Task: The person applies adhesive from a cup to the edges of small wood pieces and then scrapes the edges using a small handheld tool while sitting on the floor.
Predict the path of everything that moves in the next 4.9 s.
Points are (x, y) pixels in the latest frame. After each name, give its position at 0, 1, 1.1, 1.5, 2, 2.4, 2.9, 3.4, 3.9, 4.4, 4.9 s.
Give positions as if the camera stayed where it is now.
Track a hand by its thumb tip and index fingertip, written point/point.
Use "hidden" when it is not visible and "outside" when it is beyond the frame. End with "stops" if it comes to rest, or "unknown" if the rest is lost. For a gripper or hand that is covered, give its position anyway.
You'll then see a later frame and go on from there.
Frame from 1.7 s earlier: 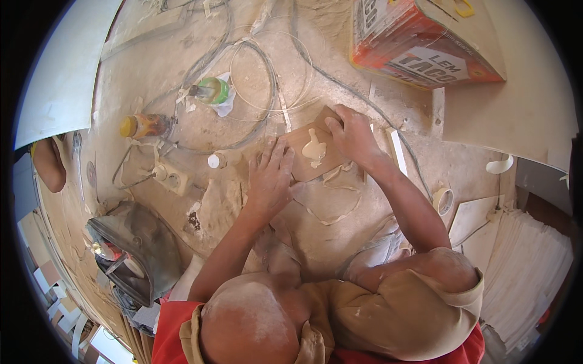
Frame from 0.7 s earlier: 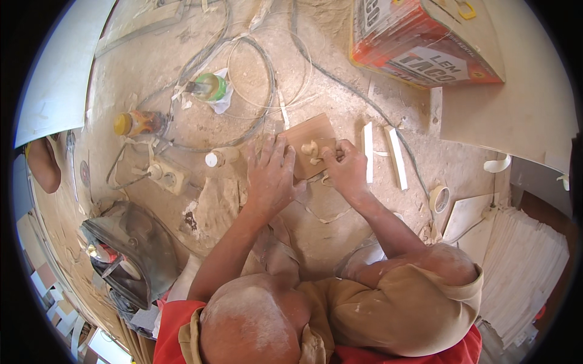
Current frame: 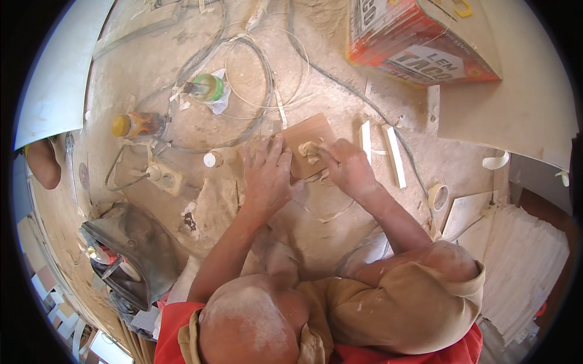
small flat metal scraper: (320, 152) (327, 140) (319, 136) (312, 145) (331, 142) (311, 158) (331, 140) (319, 137) (321, 127) (316, 156) (316, 141)
left hand: (298, 181)/(287, 152) (298, 181)/(287, 152) (298, 180)/(287, 151) (298, 181)/(286, 149) (297, 181)/(285, 149) (297, 181)/(282, 153) (299, 180)/(284, 151) (301, 179)/(281, 136) stops
right hand: (325, 155)/(321, 148) (328, 147)/(326, 138) (320, 144)/(317, 135) (327, 166)/(316, 153) (333, 155)/(328, 143) (321, 160)/(311, 150) (338, 151)/(335, 142) (323, 152)/(321, 144) (325, 129)/(328, 129) (331, 170)/(321, 157) (325, 154)/(315, 141)

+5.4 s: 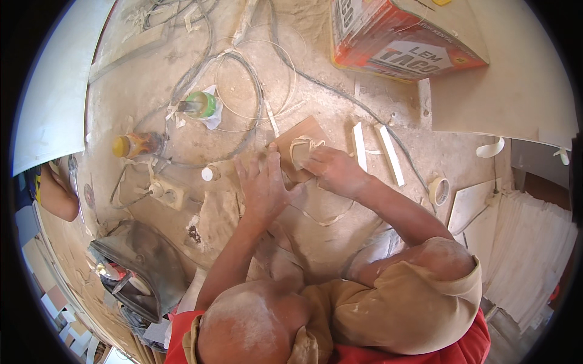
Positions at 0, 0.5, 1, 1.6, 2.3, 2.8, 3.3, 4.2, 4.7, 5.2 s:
small flat metal scraper: (302, 156) (310, 167) (312, 175) stops
short white wood strip: (391, 155) (391, 155) (391, 155) (392, 151) (476, 115) (492, 116) (493, 116) (496, 118) (478, 110) (281, 178)
left hand: (299, 187)/(275, 146) (294, 188)/(275, 147) (285, 181)/(272, 150) (317, 165)/(311, 152) (478, 117)/(472, 101) (502, 123)/(495, 102) (505, 124)/(500, 99) (514, 127)/(505, 108) (489, 113)/(478, 92) (275, 147)/(276, 149)
right hand: (319, 170)/(306, 158) (323, 191)/(311, 175) (377, 169)/(385, 160) (388, 162)/(398, 154) (433, 127)/(421, 117) (446, 118)/(440, 107) (448, 119)/(443, 107) (444, 121)/(442, 110) (426, 121)/(423, 117) (326, 191)/(325, 174)

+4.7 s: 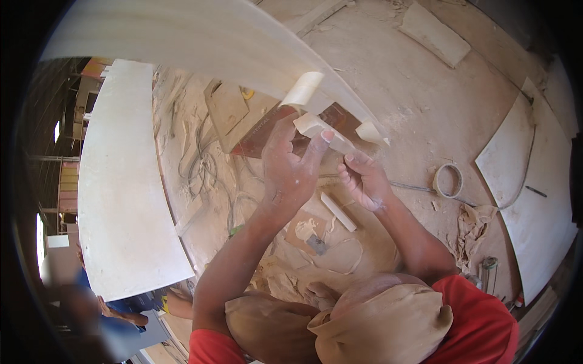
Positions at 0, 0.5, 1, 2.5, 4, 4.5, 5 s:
small flat metal scraper: (316, 244) (316, 244) (315, 234) (293, 229) (291, 239) (279, 238) (270, 245)
short white wood strip: (326, 135) (290, 255) (307, 262) (293, 243) (284, 243) (281, 244) (276, 247)
left hand: (323, 132)/(312, 123) (279, 240)/(287, 238) (296, 243)/(305, 245) (291, 250)/(284, 238) (285, 250)/(275, 240) (283, 250)/(272, 239) (277, 256)/(266, 242)
right hand: (347, 159)/(344, 158) (335, 249)/(328, 238) (328, 238)/(321, 231) (305, 229)/(307, 225) (299, 243)/(302, 237) (294, 242)/(295, 236) (292, 243)/(285, 240)

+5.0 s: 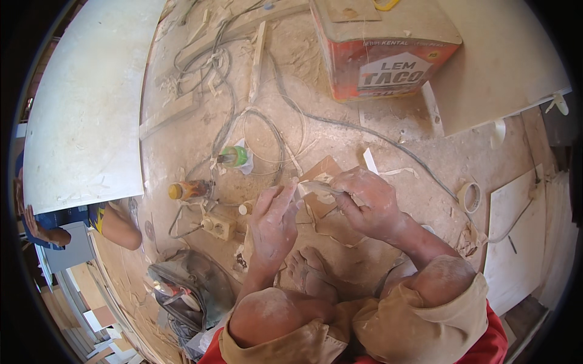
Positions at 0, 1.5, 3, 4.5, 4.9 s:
small flat metal scraper: (321, 188) (335, 171) (385, 162) (343, 186) (334, 199)
short white wood strip: (300, 192) (298, 195) (294, 171) (292, 199) (312, 219)
left hand: (296, 204)/(293, 181) (293, 200)/(291, 178) (280, 168)/(265, 150) (277, 188)/(275, 174) (300, 199)/(305, 189)
right hand: (339, 195)/(338, 188) (345, 179)/(352, 168) (388, 171)/(389, 167) (351, 198)/(346, 190) (345, 213)/(337, 206)

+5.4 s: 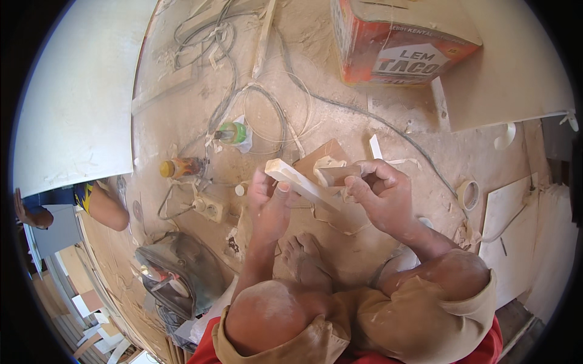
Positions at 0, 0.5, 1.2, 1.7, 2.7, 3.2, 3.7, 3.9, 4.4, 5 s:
small flat metal scraper: (339, 175) (331, 186) (352, 175) (375, 162) (343, 177) (379, 158) (347, 194) (363, 168) (346, 174) (344, 181)
short white wood strip: (299, 184) (309, 166) (318, 185) (307, 173) (312, 181) (314, 167) (307, 171) (313, 179) (301, 189) (312, 201)
left hand: (285, 181)/(280, 165) (291, 176)/(270, 158) (314, 185)/(308, 185) (303, 181)/(288, 170) (313, 185)/(299, 171) (301, 179)/(279, 158) (287, 186)/(263, 168) (301, 193)/(274, 170) (286, 179)/(284, 163) (297, 186)/(298, 170)
right hand: (349, 183)/(350, 173) (344, 202)/(347, 192) (354, 177)/(362, 178) (380, 181)/(388, 174) (348, 192)/(357, 187) (385, 173)/(390, 165) (358, 208)/(360, 198) (369, 179)/(372, 180) (356, 190)/(350, 181) (355, 189)/(357, 184)

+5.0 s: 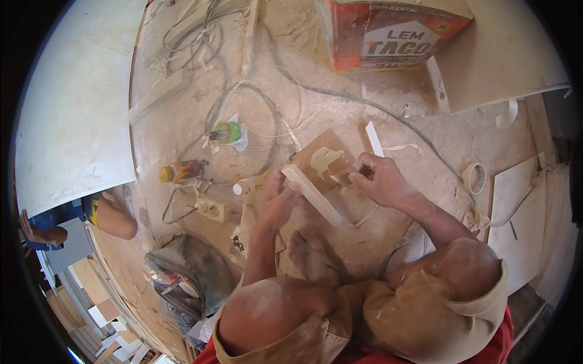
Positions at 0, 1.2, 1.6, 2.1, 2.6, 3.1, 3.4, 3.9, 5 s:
small flat metal scraper: (343, 172) (351, 160) (339, 164) (361, 150) (338, 185) (343, 160) (339, 164) (369, 141) (352, 149)
short white wood strip: (312, 194) (297, 190) (308, 189) (292, 172) (285, 171) (304, 184) (309, 181) (296, 168) (297, 174)
left hand: (295, 180)/(296, 164) (289, 210)/(257, 196) (309, 201)/(286, 194) (280, 189)/(252, 175) (268, 190)/(237, 178) (304, 199)/(278, 184) (310, 194)/(290, 180) (286, 182)/(260, 166) (280, 189)/(254, 174)
right hand: (355, 179)/(357, 173) (356, 162)/(364, 168) (342, 177)/(352, 173) (371, 165)/(381, 163) (347, 207)/(352, 199) (348, 167)/(355, 172) (343, 177)/(353, 175) (377, 157)/(383, 155) (359, 155)/(365, 162)

